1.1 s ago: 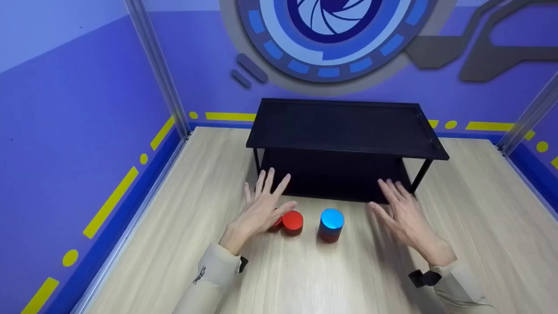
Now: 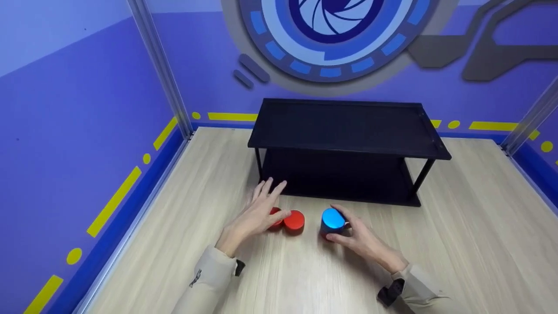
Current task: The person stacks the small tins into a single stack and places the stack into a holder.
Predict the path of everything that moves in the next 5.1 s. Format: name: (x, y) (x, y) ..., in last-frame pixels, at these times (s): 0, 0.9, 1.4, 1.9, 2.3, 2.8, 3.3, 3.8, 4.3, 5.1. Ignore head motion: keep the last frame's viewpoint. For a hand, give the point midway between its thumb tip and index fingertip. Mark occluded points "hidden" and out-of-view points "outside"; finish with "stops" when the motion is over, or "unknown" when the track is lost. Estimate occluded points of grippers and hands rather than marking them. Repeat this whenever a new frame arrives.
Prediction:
small red round tin: (275, 217) (274, 219) (271, 217) (272, 206) (281, 202) (294, 200) (307, 199) (319, 201) (329, 204) (335, 211)
left hand: (291, 200) (278, 221) (276, 218) (277, 210) (285, 206) (299, 202) (312, 202) (324, 203) (334, 208) (340, 215)

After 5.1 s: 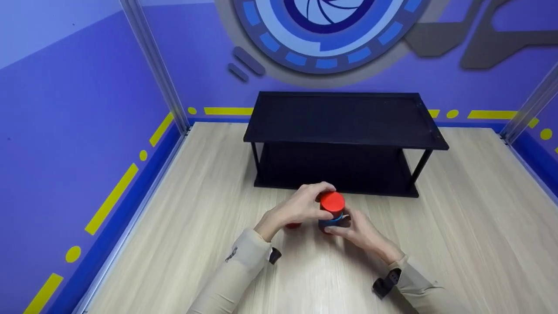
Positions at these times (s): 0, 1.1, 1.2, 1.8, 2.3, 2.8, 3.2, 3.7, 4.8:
small red round tin: (293, 225) (293, 225) (293, 225) (289, 216) (292, 209) (297, 203) (300, 198) (305, 192) (321, 186)
left hand: (337, 207) (303, 210) (300, 213) (296, 218) (300, 212) (304, 206) (306, 201) (311, 194) (327, 188)

